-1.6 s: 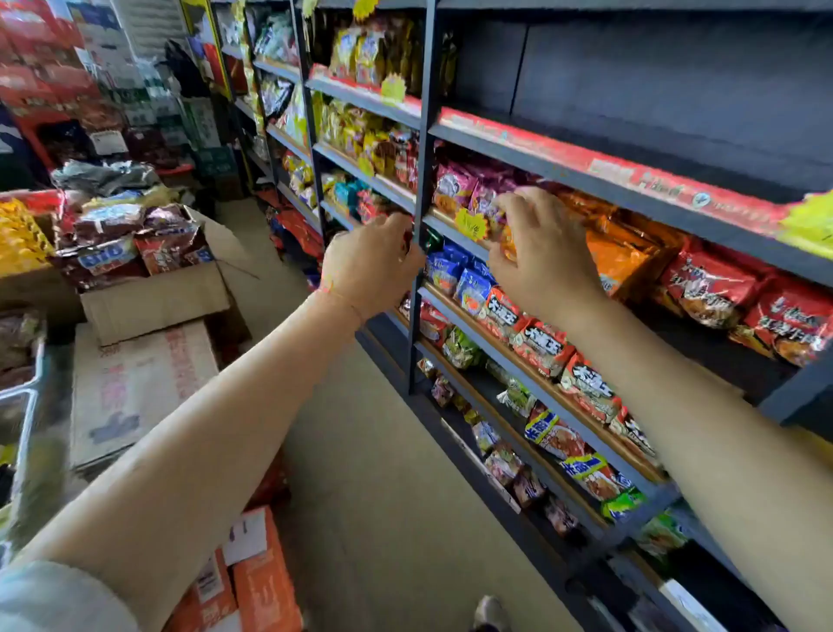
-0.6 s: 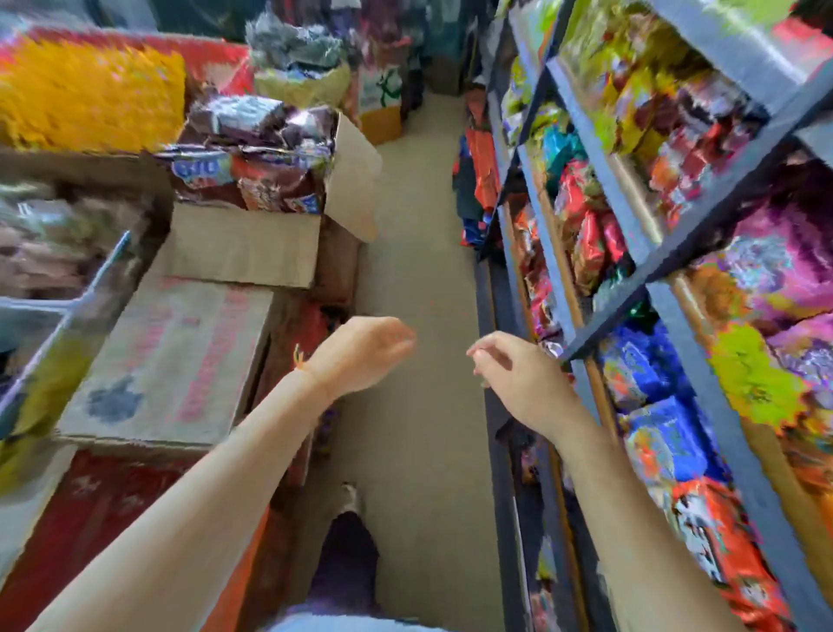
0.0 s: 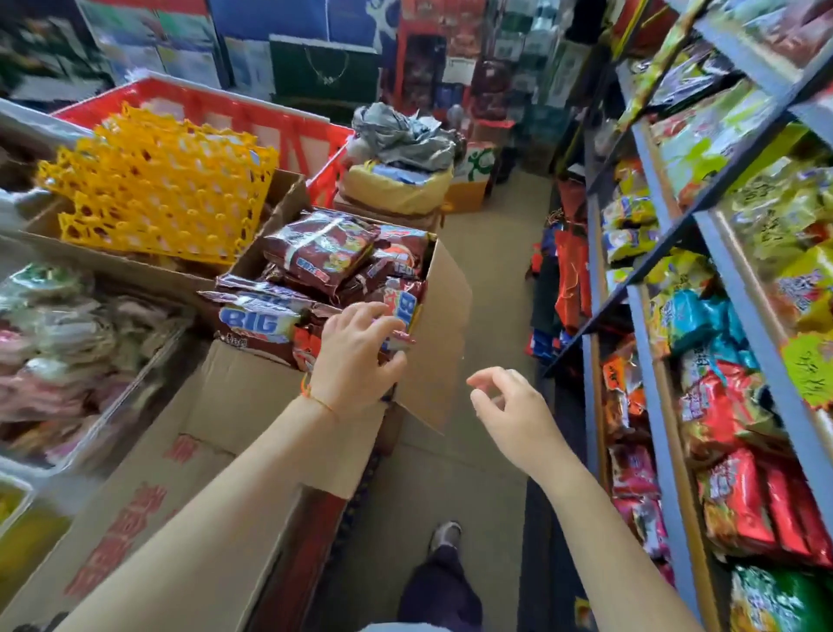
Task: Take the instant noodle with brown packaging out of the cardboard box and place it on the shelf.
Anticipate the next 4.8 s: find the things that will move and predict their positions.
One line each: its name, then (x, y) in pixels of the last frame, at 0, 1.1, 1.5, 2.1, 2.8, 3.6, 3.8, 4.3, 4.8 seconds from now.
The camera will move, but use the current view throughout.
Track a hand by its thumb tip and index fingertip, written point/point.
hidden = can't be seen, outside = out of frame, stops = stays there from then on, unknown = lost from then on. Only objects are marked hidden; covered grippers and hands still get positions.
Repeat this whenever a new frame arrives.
brown BIG instant noodle packets: (320, 250) (320, 250) (331, 241) (337, 244) (342, 231) (489, 275) (539, 310) (748, 330) outside
brown BIG instant noodle packets: (319, 345) (376, 333) (369, 315) (364, 324) (364, 324) (364, 324) (364, 324) (364, 324) hidden
left hand: (401, 353)/(397, 336) (380, 291)/(372, 288) (346, 276)/(334, 235) (335, 253)/(329, 231) (309, 229)/(307, 214) (469, 195)/(510, 228) (555, 243)/(573, 260) (766, 281)/(765, 270) outside
right hand: (477, 389)/(466, 383) (395, 323)/(387, 323) (389, 311)/(387, 310) (378, 261)/(376, 279) (372, 239)/(369, 245) (498, 208)/(501, 225) (566, 247)/(547, 261) (789, 266)/outside outside

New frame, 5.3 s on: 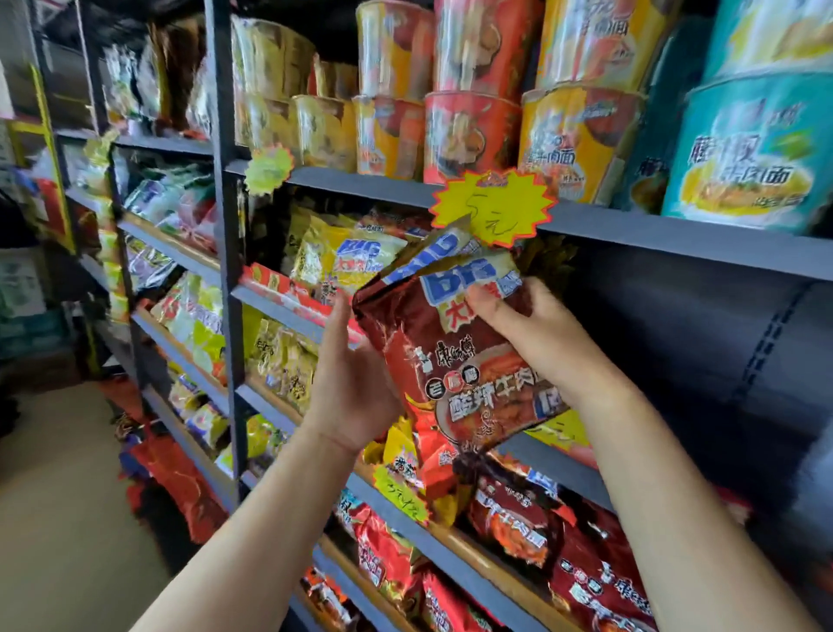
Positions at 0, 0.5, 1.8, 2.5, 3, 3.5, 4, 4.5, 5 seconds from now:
brown BIG instant noodle packets: (458, 345) (436, 360) (562, 346) (591, 318) (587, 323) (603, 324) (604, 323) (600, 319) (599, 313)
left hand: (367, 288)/(430, 303) (390, 318)/(408, 319) (454, 301)/(455, 287) (544, 347)/(548, 330) (583, 355)/(584, 318) (604, 335)/(602, 342) (582, 355)/(592, 327) (581, 371)/(586, 342) (568, 320)/(588, 329)
right hand: (470, 286)/(479, 283) (443, 296)/(455, 291) (598, 305)/(591, 307) (578, 308)/(631, 287) (587, 336)/(682, 289) (592, 347)/(623, 322) (605, 344)/(633, 329) (591, 357)/(626, 343) (608, 313)/(619, 305)

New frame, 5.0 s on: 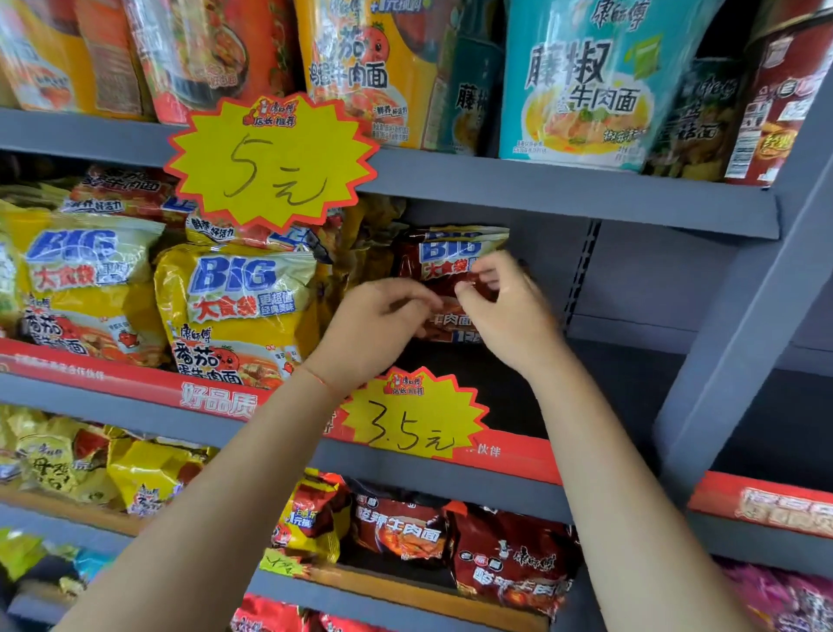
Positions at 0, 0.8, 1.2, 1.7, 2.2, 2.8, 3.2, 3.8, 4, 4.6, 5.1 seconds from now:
brown BIG instant noodle packets: hidden hidden hidden hidden hidden hidden hidden hidden hidden outside (426, 542)

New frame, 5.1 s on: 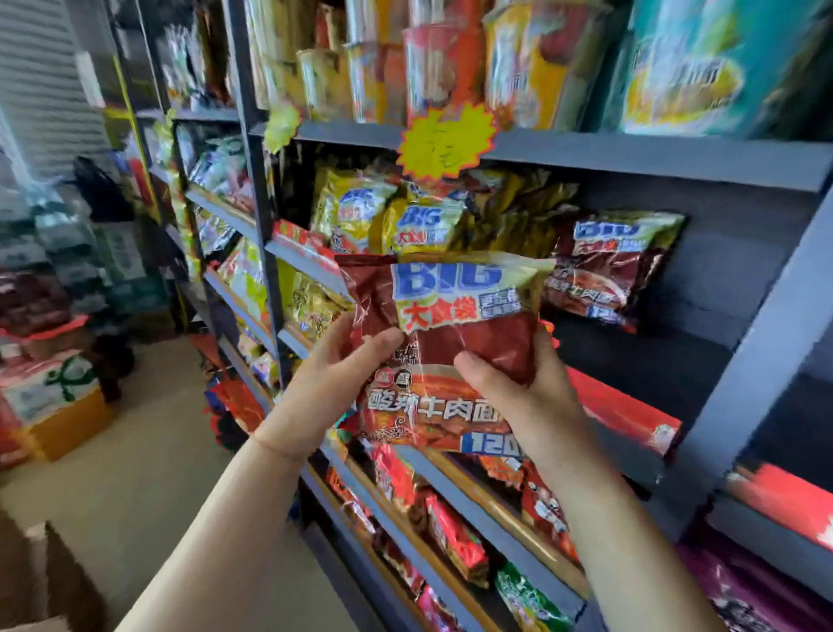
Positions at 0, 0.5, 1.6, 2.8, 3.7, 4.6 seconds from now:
brown BIG instant noodle packets: (445, 352) (553, 252) (630, 292) (711, 297) (706, 289) (696, 284)
left hand: (401, 332)/(378, 312) (490, 281)/(488, 245) (608, 288)/(603, 267) (660, 281)/(667, 258) (604, 307)/(640, 232) (598, 284)/(638, 220)
right hand: (451, 362)/(475, 316) (535, 289)/(594, 262) (619, 317)/(651, 235) (707, 330)/(691, 244) (687, 341)/(685, 248) (639, 304)/(657, 233)

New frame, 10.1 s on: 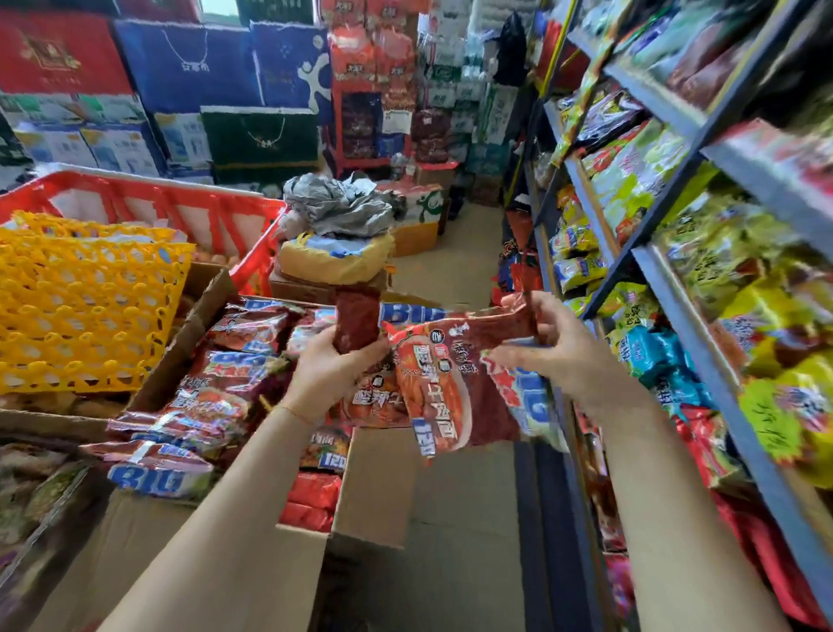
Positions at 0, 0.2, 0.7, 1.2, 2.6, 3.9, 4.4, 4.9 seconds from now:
brown BIG instant noodle packets: (442, 378) (572, 410) outside outside outside outside outside outside
left hand: (393, 341)/(378, 342) (524, 358)/(525, 367) outside outside outside outside outside outside
right hand: (492, 357)/(500, 312) (655, 365)/(662, 332) outside outside outside outside outside outside

